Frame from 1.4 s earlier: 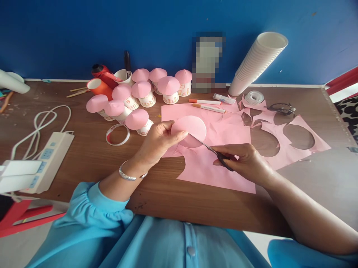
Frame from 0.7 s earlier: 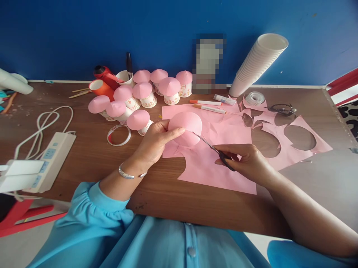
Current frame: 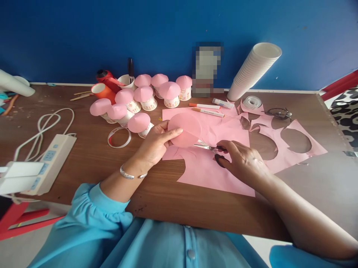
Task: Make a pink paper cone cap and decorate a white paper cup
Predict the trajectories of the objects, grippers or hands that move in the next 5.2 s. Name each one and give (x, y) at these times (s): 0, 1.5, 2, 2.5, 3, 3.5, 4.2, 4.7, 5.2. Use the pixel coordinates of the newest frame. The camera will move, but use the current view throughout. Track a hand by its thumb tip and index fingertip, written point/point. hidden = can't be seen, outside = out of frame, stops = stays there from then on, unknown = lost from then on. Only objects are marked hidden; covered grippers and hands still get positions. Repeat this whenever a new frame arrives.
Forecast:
pink paper circle (cone cap): (185, 130) (179, 140) (179, 140) (179, 140) (179, 140) (177, 134) (176, 131) (191, 152) (192, 182)
black-handled scissors: (213, 149) (207, 136) (218, 136) stops
small pink paper scrap: (175, 153) (175, 153) (183, 169) (255, 128) stops
left hand: (183, 128)/(184, 126) (170, 147)/(161, 128) (173, 163)/(177, 163) (173, 145)/(178, 141) (175, 131)/(176, 121) (175, 132)/(175, 121) (173, 131)/(173, 127) (193, 140)/(186, 140) (191, 167)/(188, 157)
right hand: (221, 155)/(218, 147) (215, 142)/(211, 137) (191, 177)/(186, 158) (262, 125)/(260, 119) (200, 139)/(194, 132) (190, 138)/(188, 132) (190, 138)/(187, 132) (198, 143)/(201, 149) (199, 162)/(203, 169)

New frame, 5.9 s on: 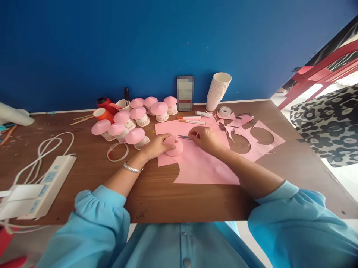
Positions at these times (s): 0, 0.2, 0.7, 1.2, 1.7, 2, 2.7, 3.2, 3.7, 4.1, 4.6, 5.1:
pink paper circle (cone cap): (174, 146) (176, 146) (179, 146) (178, 148) (178, 148) (178, 148) (178, 148) (178, 148) (178, 148) (177, 148) (178, 144) (180, 152)
white glue stick: (204, 114) (204, 114) (200, 112) (192, 121) (187, 126) (187, 126) (188, 125) (200, 120) (199, 123) (198, 123) (203, 124) (192, 142)
clear glue stick cap: hidden hidden hidden (184, 120) (179, 129) (178, 129) (178, 127) (168, 129) stops
left hand: (177, 146)/(176, 143) (179, 146)/(178, 143) (179, 148)/(180, 138) (177, 133)/(175, 126) (183, 138)/(181, 136) (183, 139)/(180, 138) (185, 137)/(180, 137) (176, 132)/(175, 128) (171, 139)/(171, 130) (175, 151)/(173, 143) (179, 145)/(176, 147) (181, 150)/(173, 153)
right hand: (192, 135)/(189, 137) (195, 124)/(192, 124) (203, 115)/(200, 115) (192, 123)/(189, 122) (188, 131)/(185, 132) (189, 132)/(185, 131) (194, 126)/(191, 128) (205, 117)/(202, 122) (202, 120)/(201, 125) (201, 121)/(198, 125) (201, 127)/(202, 126) (190, 148)/(190, 147)

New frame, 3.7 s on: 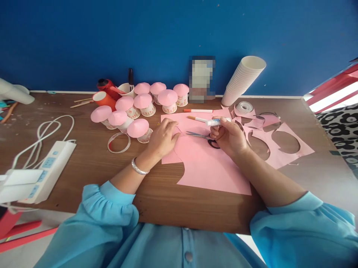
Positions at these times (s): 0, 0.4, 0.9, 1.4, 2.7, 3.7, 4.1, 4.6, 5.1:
pink paper circle (cone cap): (184, 147) (184, 147) (187, 143) (189, 153) stops
white glue stick: (219, 122) (218, 123) (227, 124) (209, 146) (203, 143) (192, 145) (197, 141) (191, 146) (201, 138)
left hand: (178, 134)/(179, 124) (181, 148)/(180, 139) (187, 144)/(184, 145) (189, 149)/(179, 151) (185, 152)/(190, 144) stops
right hand: (220, 118)/(216, 122) (219, 119)/(213, 123) (218, 126)/(218, 125) (200, 150)/(200, 148) (204, 150)/(206, 147) (193, 149)/(196, 149) (201, 144)/(204, 144) (193, 150)/(195, 149) (205, 142)/(206, 141)

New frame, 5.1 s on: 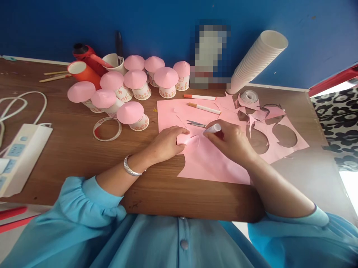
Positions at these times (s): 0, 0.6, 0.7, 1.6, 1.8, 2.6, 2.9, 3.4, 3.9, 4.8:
white glue stick: (213, 130) (206, 134) (207, 135) (203, 138) (206, 134) (203, 137) (200, 138) (202, 137) (203, 137) (198, 141)
right hand: (206, 133)/(207, 132) (202, 138)/(203, 135) (202, 138)/(202, 136) (199, 141)/(199, 140) (202, 138)/(203, 136) (199, 139)/(200, 139) (197, 140)/(198, 139) (198, 140)/(198, 138) (199, 140)/(199, 138) (196, 143)/(195, 140)

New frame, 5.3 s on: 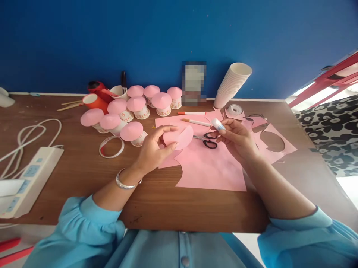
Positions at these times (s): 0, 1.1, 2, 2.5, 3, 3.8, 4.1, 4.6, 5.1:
pink paper circle (cone cap): (178, 137) (175, 133) (188, 149) (187, 152) (188, 158) (188, 159) (190, 158) (187, 159) (189, 162)
white glue stick: (219, 127) (195, 146) (194, 144) stops
left hand: (177, 143)/(177, 130) (177, 140)/(168, 127) (183, 146)/(178, 149) (186, 150)/(177, 152) (188, 152)/(182, 152) (190, 155)/(180, 158) (193, 160)/(187, 161) (192, 162)/(180, 164) (193, 167)/(188, 164)
right hand: (219, 130)/(219, 125) (196, 147)/(195, 146) (194, 146)/(199, 153) (192, 151)/(194, 157) (191, 154)/(195, 161) (189, 150)/(191, 159) (190, 148)/(194, 157) (187, 152)/(192, 160) (189, 149)/(197, 161)

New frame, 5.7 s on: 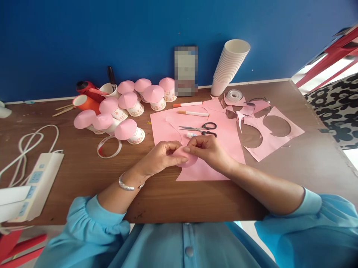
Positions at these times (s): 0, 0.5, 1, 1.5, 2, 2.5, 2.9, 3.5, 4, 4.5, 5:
pink paper circle (cone cap): (185, 156) (184, 164) (175, 149) stops
white glue stick: (190, 136) (190, 136) (197, 137) (196, 138) (200, 127) (196, 125) (194, 128) (192, 130) (197, 120) (210, 101) (212, 103)
clear glue stick cap: (167, 119) (167, 119) (167, 119) (167, 119) (167, 120) (181, 124) (184, 126) (184, 129) (190, 119) (204, 99) (205, 99)
left hand: (191, 160)/(182, 160) (190, 161)/(177, 165) (178, 145)/(168, 150) (179, 143)/(163, 147) (168, 126)/(171, 117) (185, 127)/(183, 124) (188, 131)/(187, 126) (188, 133)/(189, 127) (183, 131)/(186, 113) (171, 142)/(168, 135) (172, 163)/(171, 137)
right hand: (182, 147)/(191, 155) (180, 154)/(190, 164) (196, 136)/(197, 135) (195, 140)/(197, 137) (200, 129)/(198, 128) (199, 129)/(195, 127) (199, 131)/(192, 128) (199, 134)/(192, 129) (204, 120)/(203, 119) (212, 105)/(210, 101) (184, 149)/(183, 139)

